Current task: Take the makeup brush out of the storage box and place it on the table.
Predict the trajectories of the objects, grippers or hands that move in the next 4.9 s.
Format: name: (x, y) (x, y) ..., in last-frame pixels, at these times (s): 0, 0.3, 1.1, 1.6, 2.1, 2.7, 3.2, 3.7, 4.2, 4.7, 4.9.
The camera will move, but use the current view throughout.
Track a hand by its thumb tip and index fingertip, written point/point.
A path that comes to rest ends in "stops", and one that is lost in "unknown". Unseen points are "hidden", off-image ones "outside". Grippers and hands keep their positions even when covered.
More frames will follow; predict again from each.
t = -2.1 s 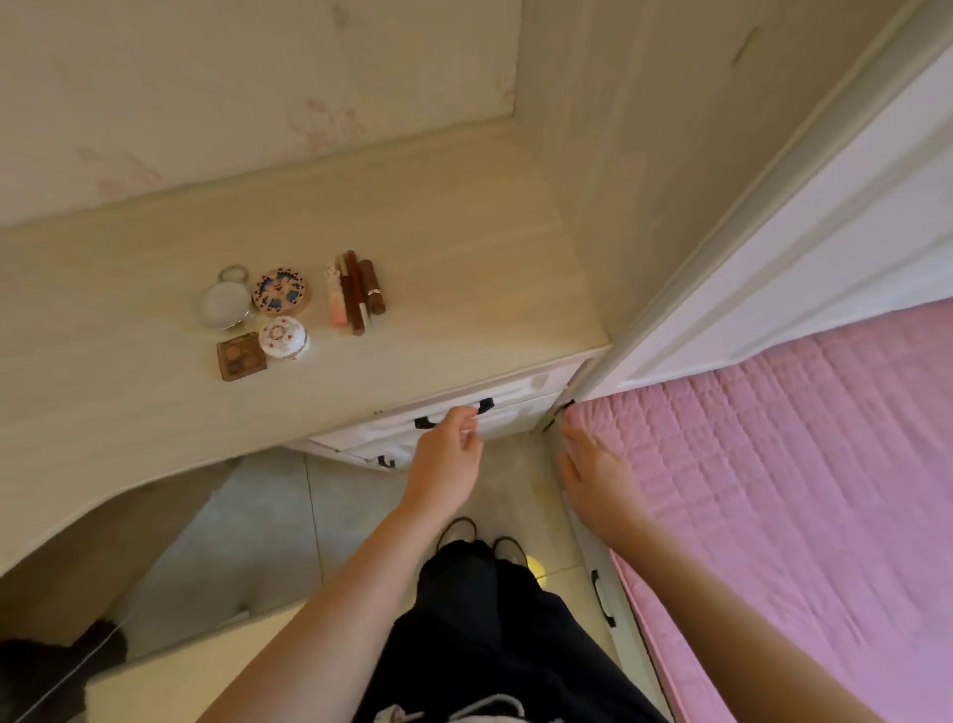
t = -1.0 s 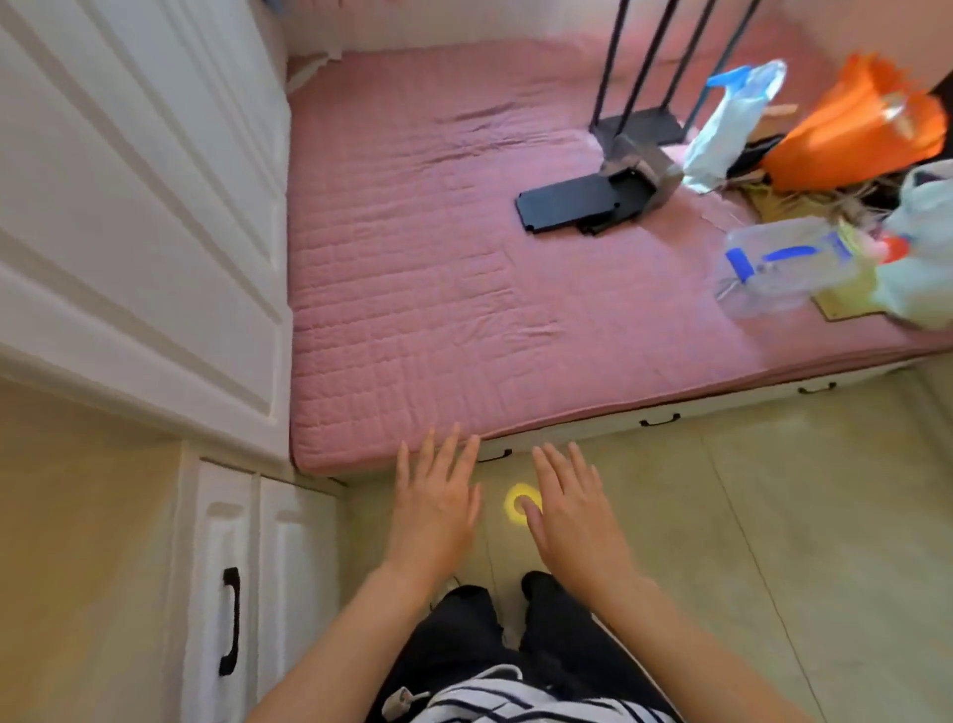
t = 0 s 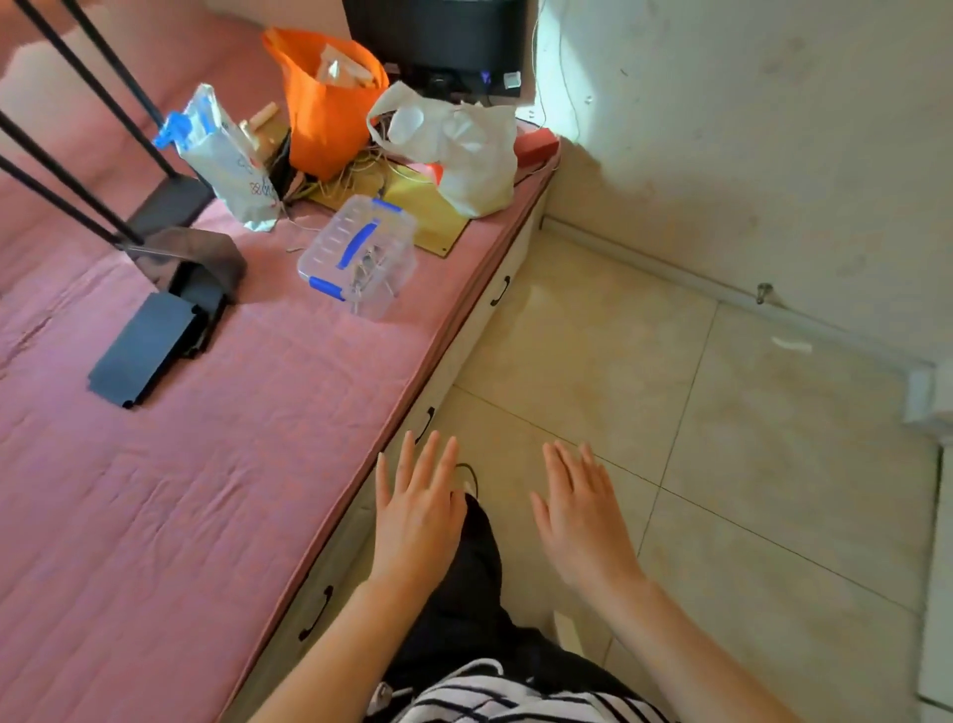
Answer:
left hand: (459, 488)/(450, 437) (463, 371)/(460, 331) (479, 189)/(466, 167) (425, 187)/(402, 170) (354, 228)/(331, 218) (329, 275)/(311, 290) (328, 277)/(325, 281) (328, 298)/(339, 295) (352, 252)/(333, 241) (370, 250)/(358, 247) (371, 250)/(359, 246)
right hand: (532, 489)/(552, 436) (542, 373)/(563, 335) (531, 165)/(534, 139) (469, 144)/(458, 126) (405, 163)/(394, 150) (385, 196)/(380, 184) (392, 206)/(386, 198) (396, 200)/(392, 199) (379, 216)/(361, 207) (384, 243)/(371, 233) (384, 243)/(372, 232)

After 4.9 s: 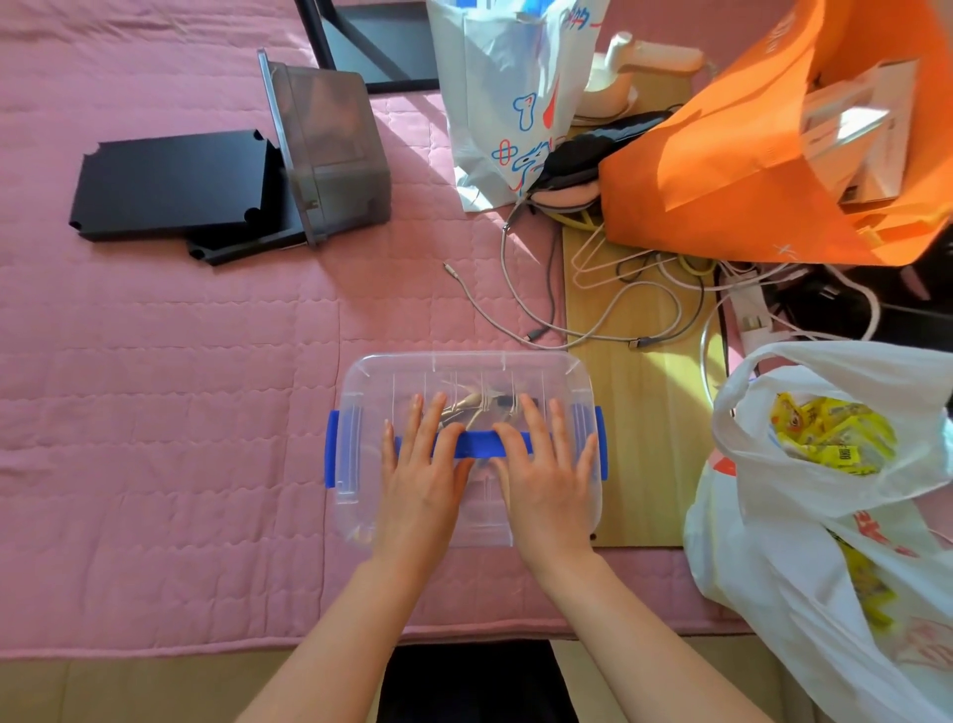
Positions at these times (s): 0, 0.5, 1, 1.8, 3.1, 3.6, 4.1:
clear box lid with blue handle: (474, 444) (476, 411) (462, 265) (458, 301) stops
left hand: (464, 464)/(459, 437) (467, 425)/(461, 389) (449, 281)/(443, 258) (432, 309)/(445, 287) (440, 451)/(446, 434) (443, 430)/(443, 430) (462, 429)/(454, 426)
right hand: (496, 477)/(507, 438) (498, 437)/(508, 400) (482, 277)/(489, 246) (484, 318)/(482, 288) (496, 459)/(493, 422) (526, 457)/(523, 425) (516, 464)/(528, 429)

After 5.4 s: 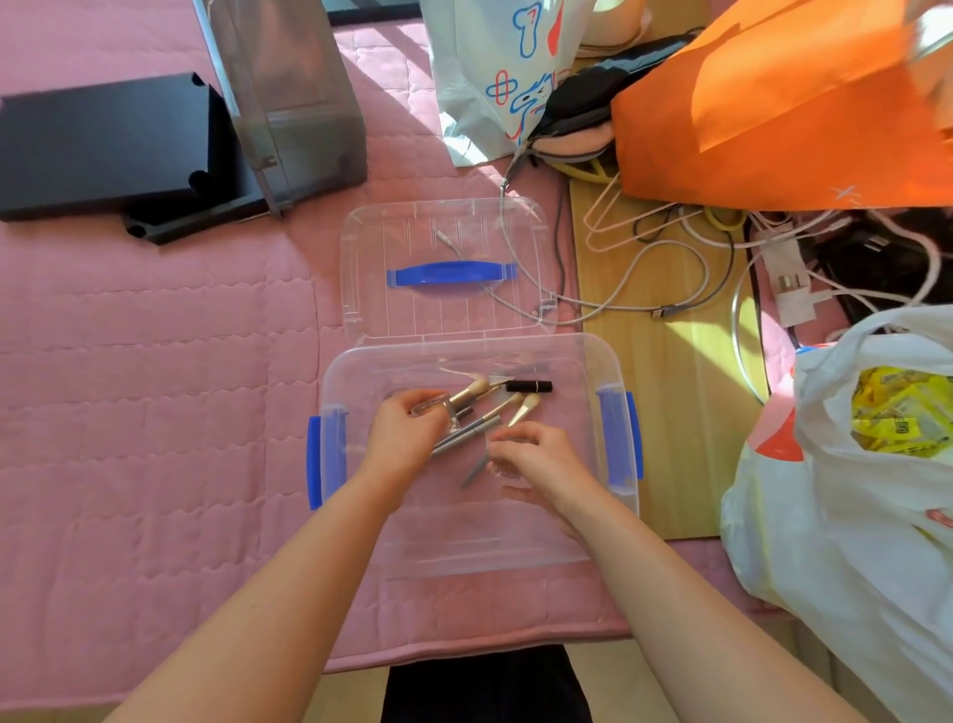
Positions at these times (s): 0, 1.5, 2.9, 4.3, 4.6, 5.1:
gray cosmetic pencil: (466, 434) (466, 434) (468, 485) hidden hidden hidden
white cosmetic pen with dark cap: (439, 412) (439, 412) (421, 425) hidden hidden hidden
black lipstick tube: (529, 386) hidden (449, 415) hidden hidden hidden
left hand: (443, 408)/(454, 391) (436, 445)/(438, 437) (426, 479)/(437, 469) unknown
right hand: (485, 446)/(486, 440) (535, 428)/(524, 402) (468, 409)/(458, 402) unknown

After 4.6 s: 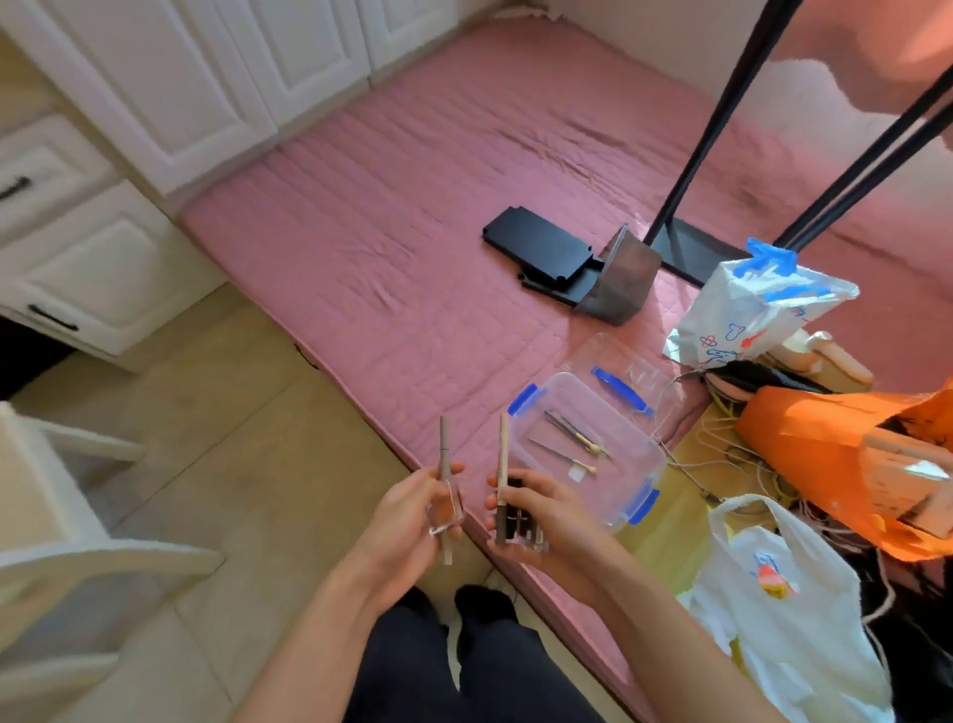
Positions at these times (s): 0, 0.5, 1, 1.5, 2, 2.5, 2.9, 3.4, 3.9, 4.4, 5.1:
gray cosmetic pencil: (445, 480) (290, 521) (66, 559) outside outside outside outside outside outside outside outside
white cosmetic pen with dark cap: (503, 474) (339, 491) (76, 521) outside outside outside outside outside outside outside outside
black lipstick tube: (515, 507) (378, 517) (160, 524) (87, 471) (54, 307) (1, 225) outside outside outside outside outside
orange eyeshadow in clear square case: (444, 511) (314, 540) (97, 572) (7, 523) outside outside outside outside outside outside outside
left hand: (448, 491)/(468, 474) (303, 527)/(309, 503) (79, 562)/(86, 539) outside outside outside outside outside outside outside outside
right hand: (496, 495)/(483, 485) (344, 518)/(339, 511) (121, 545)/(120, 533) (33, 491)/(55, 472) (14, 317)/(21, 308) outside outside outside outside outside outside

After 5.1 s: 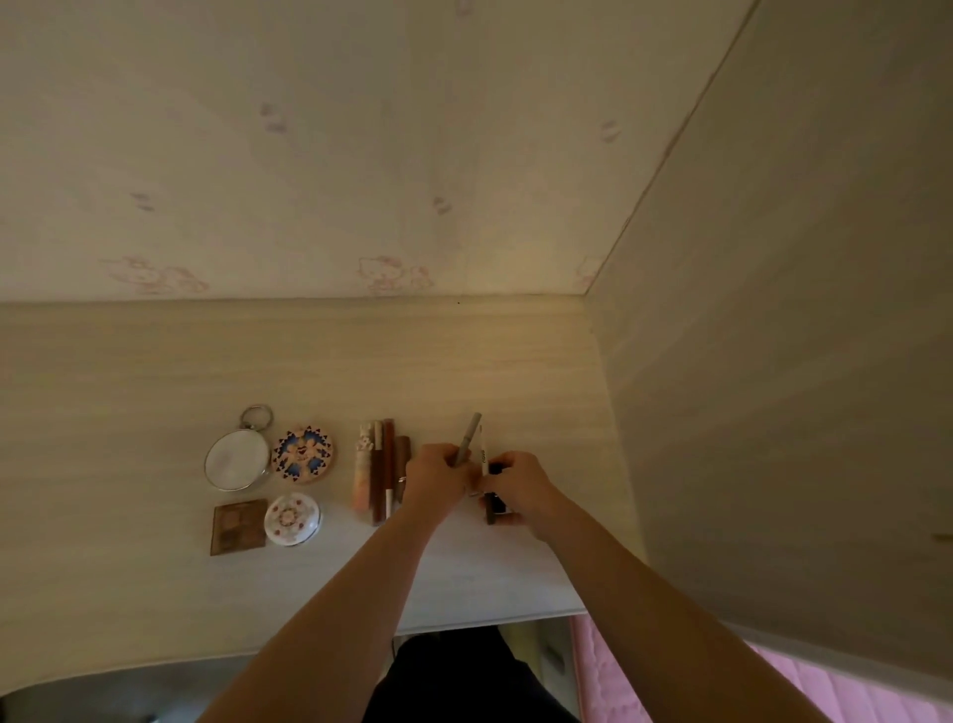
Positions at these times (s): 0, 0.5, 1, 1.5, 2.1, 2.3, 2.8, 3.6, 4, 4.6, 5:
gray cosmetic pencil: (468, 440) (458, 431) (455, 435) (443, 437) (442, 512) hidden hidden hidden hidden (408, 475) (408, 475)
white cosmetic pen with dark cap: (485, 471) (475, 468) (482, 464) (461, 446) (441, 436) stops
black lipstick tube: (497, 483) (484, 476) (490, 472) (474, 473) (426, 466) stops
pinkish-brown eyeshadow in clear square case: hidden hidden hidden hidden (470, 474) (494, 472) (507, 492) (480, 489) stops
left hand: (475, 466)/(475, 462) (465, 456)/(472, 453) (463, 453)/(464, 459) (441, 459)/(448, 466) (425, 466)/(431, 463) (446, 472)/(450, 449) (456, 472)/(467, 448) (448, 481)/(462, 446) (441, 494)/(451, 460) (430, 554)/(450, 518) (477, 669)/(510, 631)
right hand: (465, 487)/(479, 476) (462, 477)/(470, 461) (461, 472)/(471, 460) (453, 474)/(465, 461) (460, 470)/(464, 463) (476, 488)/(479, 468) (482, 508)/(500, 482) (471, 493)/(489, 466) (513, 503)/(518, 475) (503, 585)/(525, 546) outside/(588, 681)

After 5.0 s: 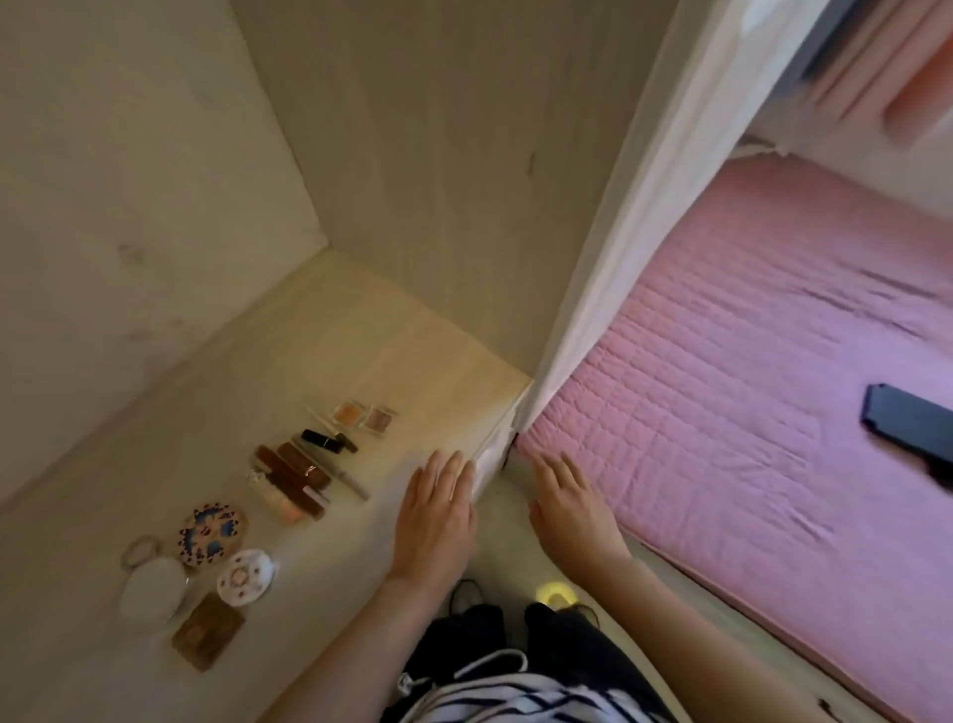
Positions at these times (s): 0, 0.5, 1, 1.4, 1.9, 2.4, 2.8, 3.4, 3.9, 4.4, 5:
left hand: (469, 512)/(469, 472) (702, 587)/(719, 538) outside outside outside outside outside outside outside outside outside
right hand: (532, 499)/(533, 449) (774, 623)/(794, 577) outside outside outside outside outside outside outside outside outside

